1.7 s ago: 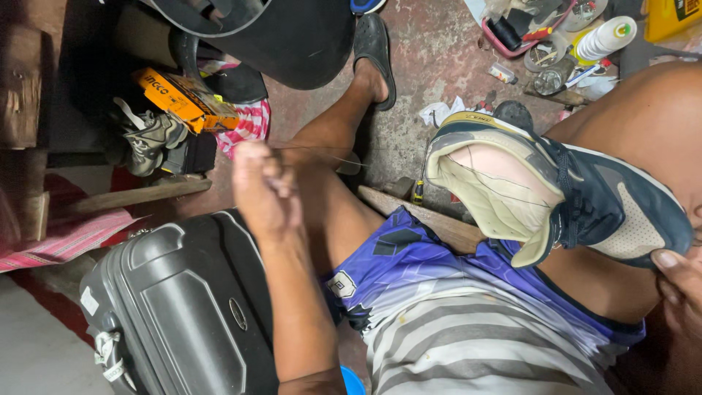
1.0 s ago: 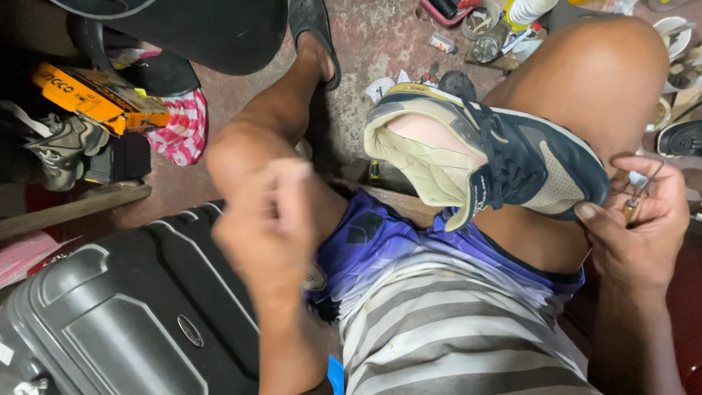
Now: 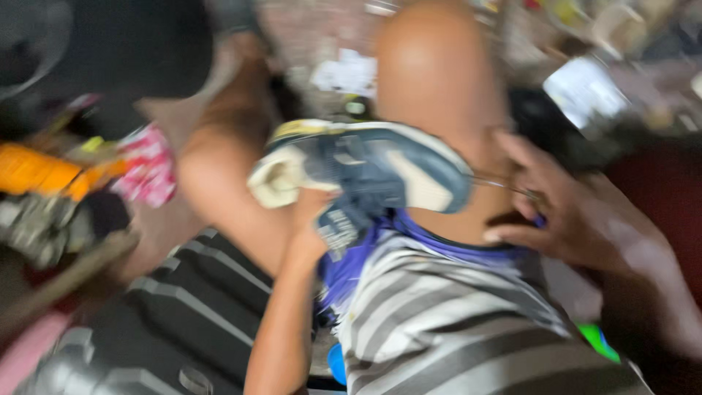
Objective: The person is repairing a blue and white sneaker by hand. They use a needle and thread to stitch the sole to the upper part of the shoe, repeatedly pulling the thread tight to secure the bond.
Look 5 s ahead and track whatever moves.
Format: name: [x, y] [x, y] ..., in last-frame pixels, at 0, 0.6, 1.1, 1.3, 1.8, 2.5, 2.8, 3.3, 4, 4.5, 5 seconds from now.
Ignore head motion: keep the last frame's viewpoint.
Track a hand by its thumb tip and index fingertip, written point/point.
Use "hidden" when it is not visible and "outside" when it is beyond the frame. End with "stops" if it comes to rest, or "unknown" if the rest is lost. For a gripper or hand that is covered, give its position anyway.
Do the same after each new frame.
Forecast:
blue and white sneaker: [362, 176] [357, 175] [352, 184] [361, 175] [372, 176] [368, 179] [363, 180] [377, 188] [381, 194] [373, 194] [378, 186]
wooden-handled stitching awl: [534, 200] [569, 184] [515, 165] [526, 159] [551, 149] [518, 199] [513, 200] [507, 203] [559, 254] [512, 245] [471, 236]
black thread: [490, 182] [479, 200] [500, 140] [519, 136] [522, 144] [525, 155] [538, 153] [557, 157] [485, 167] stops
left hand: [351, 199]/[345, 183] [330, 180]/[339, 178] [364, 212]/[365, 186] [360, 213]/[360, 188] [328, 181]/[338, 152] [452, 230]/[440, 204] [449, 234]/[439, 207] [416, 250]/[402, 194] [385, 237]/[374, 182] [381, 242]/[369, 180] [385, 253]/[374, 177]
right hand: [497, 239]/[511, 141] [526, 192]/[533, 191] [491, 171]/[495, 186] [498, 160]/[505, 179] [531, 158]/[535, 176] [480, 213]/[476, 195] [478, 216]/[471, 198] [484, 218]/[468, 203] [518, 239]/[502, 221] [417, 279]/[389, 260] [444, 273]/[412, 248]

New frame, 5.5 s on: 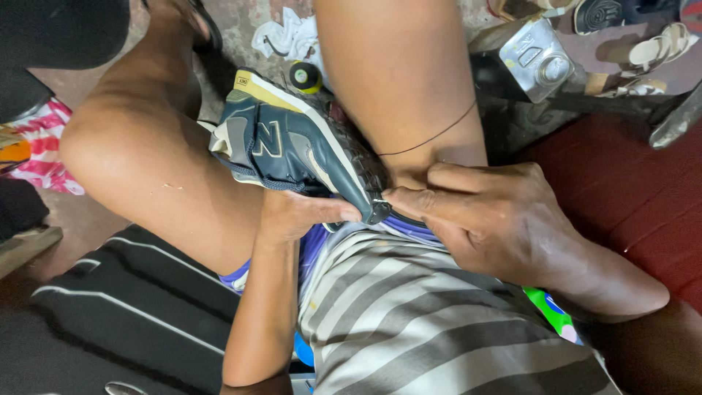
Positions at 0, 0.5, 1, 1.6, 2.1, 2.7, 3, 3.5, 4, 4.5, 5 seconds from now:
blue and white sneaker: [296, 145] [298, 136] [283, 142] [266, 159] [271, 146] [274, 141] [279, 138] [275, 138] [283, 130] [297, 138] [305, 137]
wooden-handled stitching awl: [384, 201] [383, 167] [396, 149] [395, 153] [387, 141] [389, 142] [389, 138] [383, 140] [401, 139] [451, 132] [414, 142]
black thread: [433, 136] [433, 136] [433, 136] [433, 136] [433, 136] [433, 136] [433, 136] [433, 136] [433, 136] [203, 222] [185, 231]
left hand: [357, 217]/[334, 150] [369, 198]/[353, 144] [371, 186]/[369, 181] [373, 201]/[359, 180] [371, 192]/[382, 169] [383, 187]/[373, 170] [376, 189]/[388, 167] [392, 186]/[380, 167] [379, 184]/[372, 172] [121, 258]/[136, 263] [283, 203]/[258, 189]
right hand: [418, 208]/[392, 190] [418, 185]/[396, 168] [426, 175]/[405, 157] [437, 174]/[411, 156] [422, 165]/[403, 151] [427, 169]/[418, 155] [433, 168]/[419, 155] [415, 157]/[414, 152] [425, 157]/[424, 148] [437, 159]/[431, 142] [367, 228]/[314, 221]

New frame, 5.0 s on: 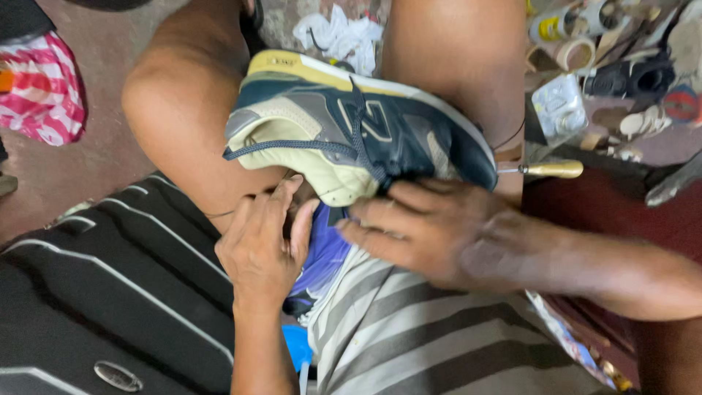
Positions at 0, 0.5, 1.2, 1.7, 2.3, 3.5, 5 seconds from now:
blue and white sneaker: [360, 132] [354, 123] [332, 142] [332, 143] [319, 135] [317, 137] [441, 118]
wooden-handled stitching awl: [543, 169] [543, 169] [523, 153] [519, 147] [482, 141] [490, 157] hidden
black thread: [225, 213] [187, 179] [502, 122] [497, 130] [482, 125] [476, 126] [579, 156]
left hand: [319, 198]/[298, 178] [264, 208]/[279, 201] [328, 164]/[331, 130] [336, 166]/[339, 134] [332, 162]/[332, 140] [312, 160]/[314, 144] [507, 190]/[509, 164]
right hand: [406, 237]/[356, 222] [411, 228]/[424, 218] [517, 168]/[499, 150] [541, 177]/[507, 136] [517, 180]/[488, 156] [466, 172]/[498, 165] [490, 192]/[528, 178]

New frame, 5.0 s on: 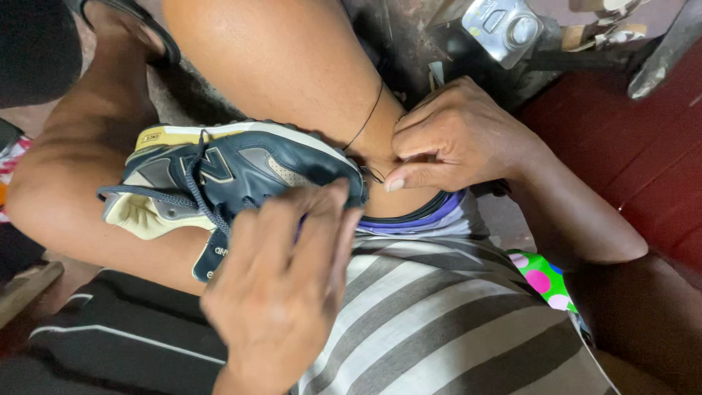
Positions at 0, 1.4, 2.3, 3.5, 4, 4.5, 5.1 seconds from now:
blue and white sneaker: [236, 178] [246, 172] [249, 169] [250, 190] [244, 188] [246, 185] [243, 172]
wooden-handled stitching awl: hidden [424, 133] [393, 161] [409, 162] [410, 165] [404, 173] [431, 160]
black thread: [371, 172] [374, 151] [378, 131] [383, 161] [139, 258] [386, 102] [388, 169]
left hand: [352, 209]/[333, 189] [362, 183]/[354, 167] [355, 185]/[349, 165] [114, 303]/[146, 301] [92, 279]/[99, 315] [214, 254]/[127, 253] [401, 206]/[362, 156]
right hand: [386, 189]/[428, 157] [388, 147]/[392, 147] [415, 171]/[400, 159] [365, 195]/[372, 128] [362, 198]/[368, 135] [363, 221]/[356, 148] [445, 148]/[389, 132]

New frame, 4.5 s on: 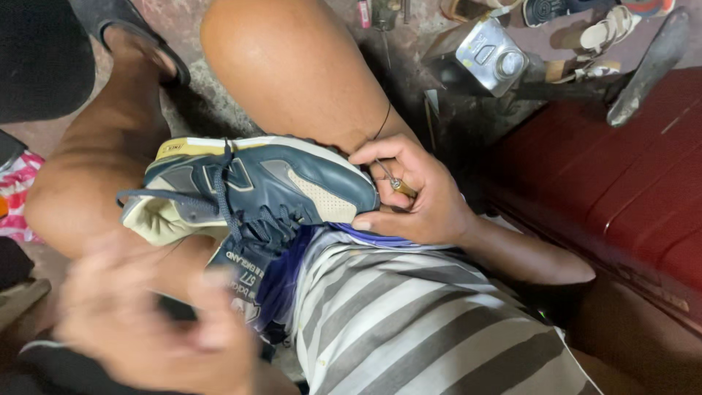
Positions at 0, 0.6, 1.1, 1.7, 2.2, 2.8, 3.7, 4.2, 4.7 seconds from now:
blue and white sneaker: [258, 192] [250, 181] [248, 185] [247, 191] [258, 172] [261, 174] [269, 194] [263, 194] [267, 208]
wooden-handled stitching awl: [398, 184] [422, 174] [421, 178] [412, 191] [390, 180] [439, 165] [424, 203] [417, 218] [438, 214]
black thread: [383, 123] [385, 181] [386, 133] [378, 130] [399, 119] [417, 189] [400, 216] [397, 200] [400, 202]
left hand: [229, 250]/[155, 245] [395, 212]/[362, 166] [388, 176]/[381, 160] [384, 180]/[387, 158] [351, 177]/[342, 158] [362, 196]/[362, 147] [409, 229]/[392, 124] [410, 225]/[388, 118] [190, 279]/[193, 247]
right hand: [361, 227]/[356, 162] [434, 163]/[385, 149] [399, 182]/[396, 170] [393, 220]/[394, 184] [381, 193]/[372, 171] [458, 184]/[454, 198] unknown

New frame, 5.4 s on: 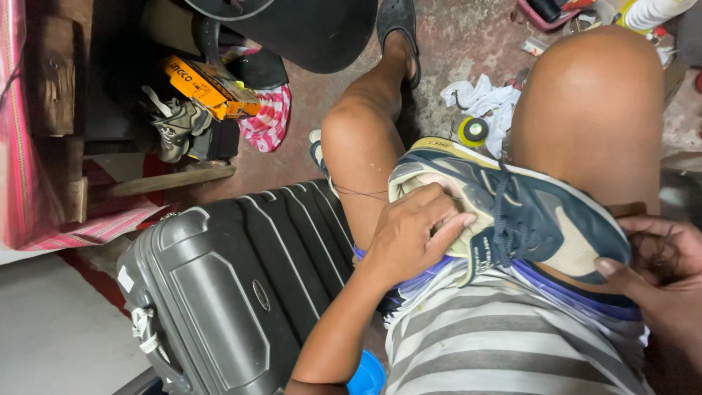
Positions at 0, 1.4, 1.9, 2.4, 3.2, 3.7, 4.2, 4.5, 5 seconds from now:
blue and white sneaker: [507, 214] [499, 209] [487, 201] [499, 204] [445, 204] [442, 205] [439, 205] [435, 209] [448, 209]
wooden-handled stitching awl: [661, 259] [634, 265] [624, 261] [630, 278] [634, 289] [603, 262] [697, 230] [620, 228] [660, 221]
black thread: [360, 193] [387, 184] [377, 199] [390, 206] [578, 252] [615, 232] [609, 262] [611, 217] [658, 203]
left hand: [470, 220]/[457, 215] [425, 211]/[384, 223] [359, 199]/[353, 199] [478, 242]/[481, 217] [451, 226]/[443, 199] [449, 230]/[438, 198] [445, 233]/[430, 196] [450, 236]/[434, 196] [464, 266]/[446, 218]
right hand: [601, 257]/[621, 228] [583, 260]/[608, 231] [571, 266]/[599, 233] [575, 279]/[604, 241] [587, 311]/[606, 223] [563, 278]/[577, 246] [692, 233]/[666, 245] [603, 228]/[603, 249] [628, 226]/[619, 248]

